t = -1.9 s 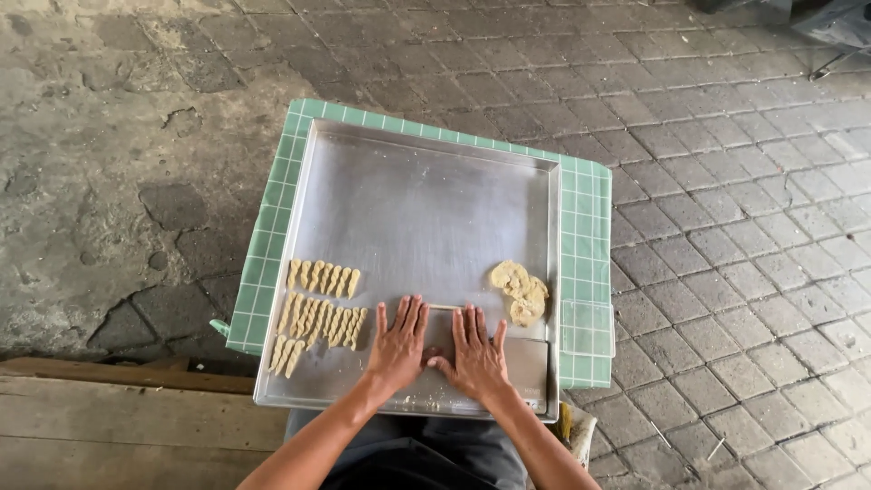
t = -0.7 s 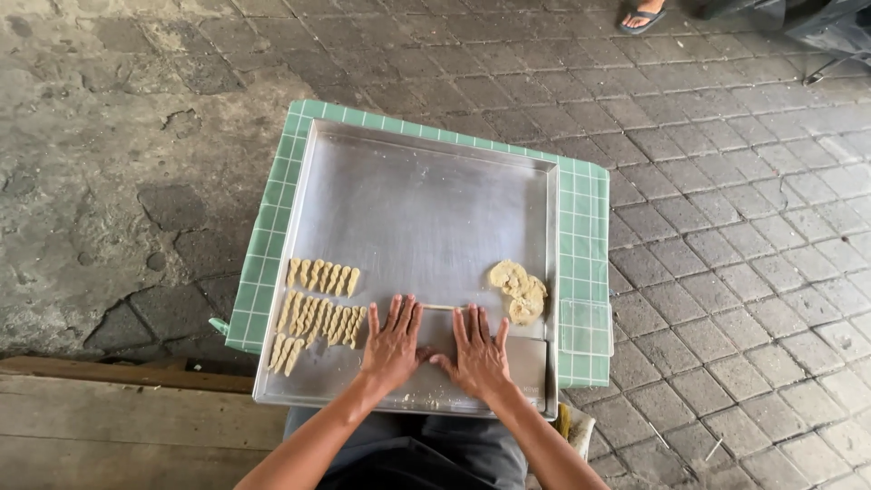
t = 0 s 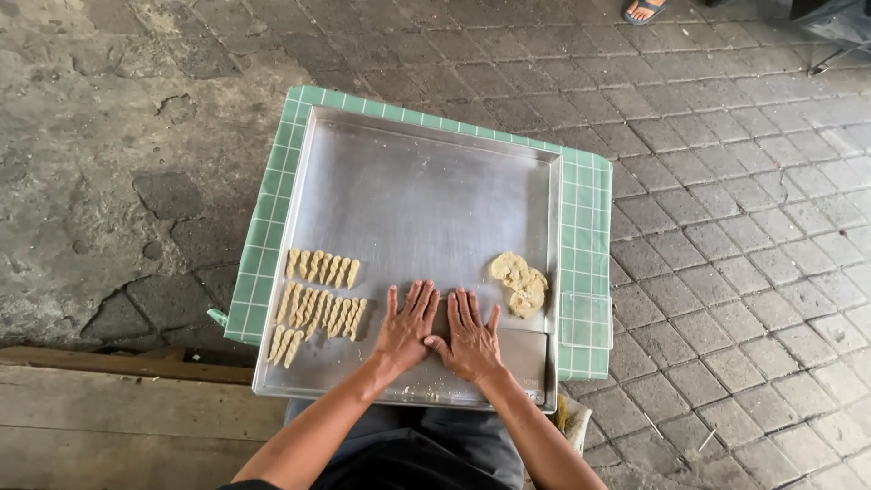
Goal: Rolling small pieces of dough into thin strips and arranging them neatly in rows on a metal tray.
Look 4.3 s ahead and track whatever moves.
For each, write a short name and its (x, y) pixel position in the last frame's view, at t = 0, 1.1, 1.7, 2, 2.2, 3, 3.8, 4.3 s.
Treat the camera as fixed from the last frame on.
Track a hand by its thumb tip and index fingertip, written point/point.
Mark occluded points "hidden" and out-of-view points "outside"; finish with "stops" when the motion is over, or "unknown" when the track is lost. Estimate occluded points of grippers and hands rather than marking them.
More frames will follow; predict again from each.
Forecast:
thin dough strip: (444, 298) hidden (447, 310) (432, 304) (426, 301) (421, 298) (432, 287) (428, 289)
left hand: (437, 334)/(437, 294) (433, 332)/(446, 297) (429, 347)/(438, 310) (434, 345)/(417, 302) (419, 341)/(417, 300) (422, 350)/(408, 310) (416, 382)/(403, 344) (417, 384)/(405, 348)
right hand: (423, 338)/(451, 298) (427, 336)/(454, 299) (426, 357)/(454, 314) (422, 344)/(448, 302) (402, 347)/(423, 306) (410, 336)/(434, 291) (388, 261)/(420, 225) (383, 270)/(412, 231)

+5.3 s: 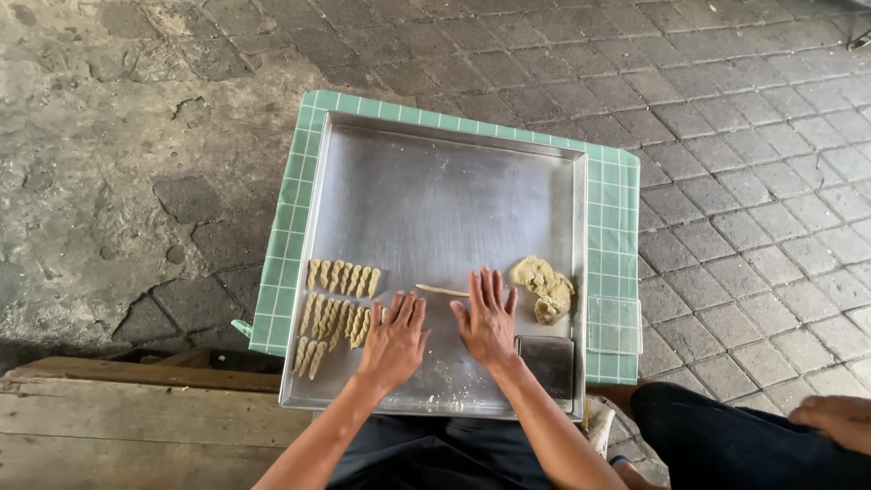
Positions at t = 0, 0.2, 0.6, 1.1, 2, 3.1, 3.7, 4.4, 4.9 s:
thin dough strip: (449, 291) (448, 287) (442, 317) (450, 324) (457, 326) (457, 330) (450, 307) (462, 323) (452, 318)
left hand: (431, 329)/(424, 301) (424, 362)/(423, 335) (426, 382)/(425, 356) (432, 333)/(437, 320) (420, 330)/(422, 327) (443, 329)/(446, 312) (449, 346)/(444, 303) (460, 372)/(442, 322) (441, 356)/(439, 311)
right hand: (451, 304)/(471, 273) (417, 255)/(450, 225) (406, 323)/(435, 278) (457, 336)/(459, 321) (479, 332)/(483, 329) (449, 368)/(459, 342) (449, 299)/(468, 266) (467, 334)/(483, 299) (441, 358)/(464, 312)

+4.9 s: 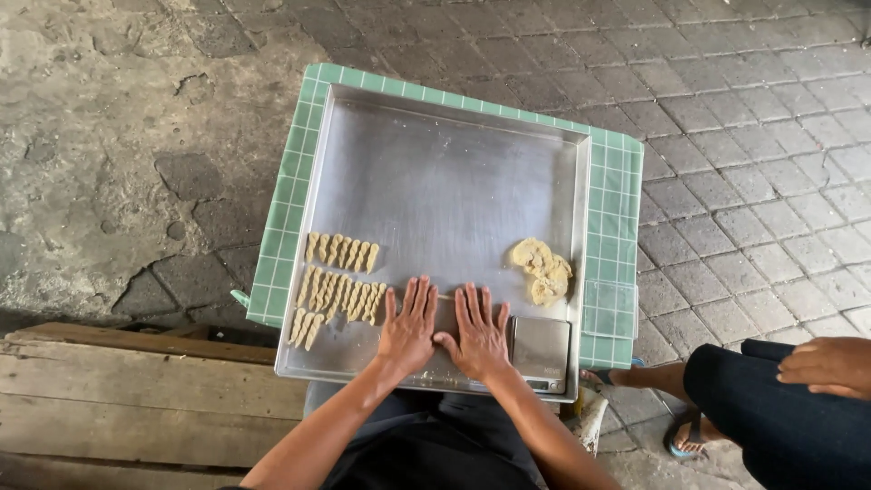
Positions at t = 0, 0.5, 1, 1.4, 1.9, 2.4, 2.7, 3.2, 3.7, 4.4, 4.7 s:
thin dough strip: (446, 297) (450, 306) (450, 292) (441, 262) (444, 276) (451, 281) (445, 279) (450, 283) (453, 291) (473, 300) (451, 295)
left hand: (434, 334)/(434, 289) (439, 342)/(435, 302) (439, 326)/(430, 282) (417, 358)/(407, 321) (422, 352)/(412, 319) (419, 281)/(419, 286) (421, 280)/(420, 283) (423, 282)/(421, 284) (426, 291)/(429, 290) (452, 300)/(448, 300) (458, 293)/(459, 286)
right hand: (434, 335)/(458, 292) (443, 347)/(464, 308) (440, 300)/(465, 261) (416, 230)/(445, 196) (434, 241)/(457, 201) (489, 295)/(477, 285) (465, 290)/(463, 284) (484, 293)/(471, 287) (482, 298)/(474, 295) (488, 310)/(487, 300) (497, 321)/(498, 315)

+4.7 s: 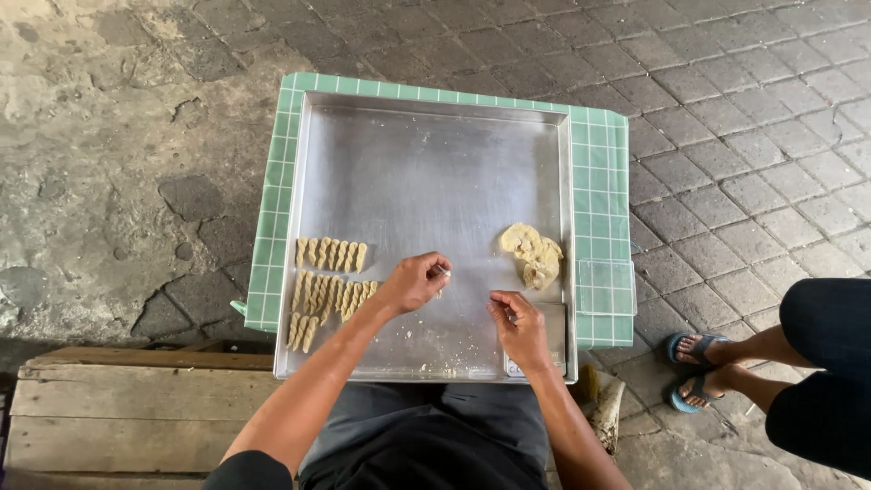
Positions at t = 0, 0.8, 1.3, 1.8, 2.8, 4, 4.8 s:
left hand: (448, 281)/(448, 274) (446, 298)/(454, 284) (437, 322)/(448, 292) (430, 330)/(444, 295) (438, 349)/(423, 314) (441, 327)/(435, 289) (433, 309)/(433, 273)
right hand: (488, 305)/(488, 299) (469, 290)/(465, 288) (451, 324)/(453, 292) (445, 333)/(456, 293) (408, 248)/(429, 207) (442, 326)/(458, 285) (444, 316)/(460, 278)

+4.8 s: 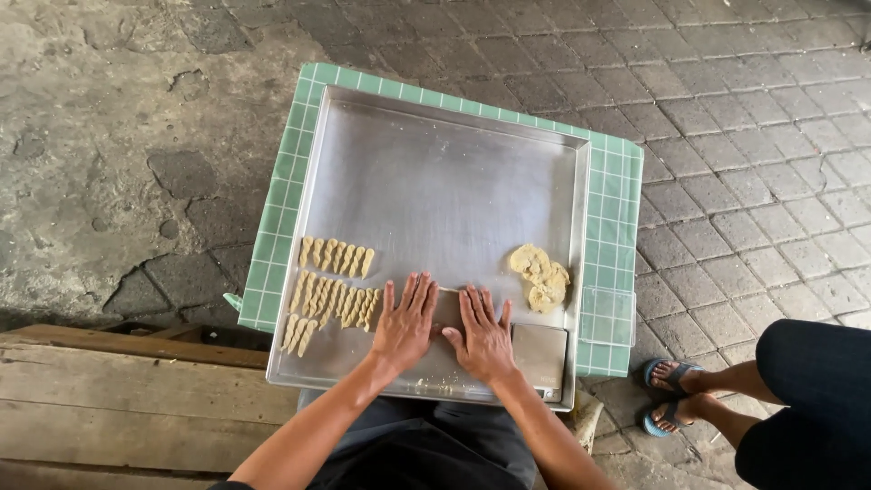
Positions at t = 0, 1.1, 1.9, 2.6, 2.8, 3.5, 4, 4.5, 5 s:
left hand: (433, 324)/(436, 286) (431, 322)/(434, 294) (429, 307)/(432, 305) (440, 322)/(448, 293) (446, 326)/(447, 295) (437, 319)/(446, 282) (437, 340)/(439, 297) (440, 331)/(438, 288) (441, 333)/(434, 286)
right hand: (443, 331)/(462, 294) (447, 267)/(457, 240) (472, 315)/(467, 316) (457, 336)/(469, 297) (443, 336)/(461, 299) (431, 326)/(460, 283) (432, 346)/(461, 300) (433, 336)/(458, 291) (433, 336)/(461, 292)

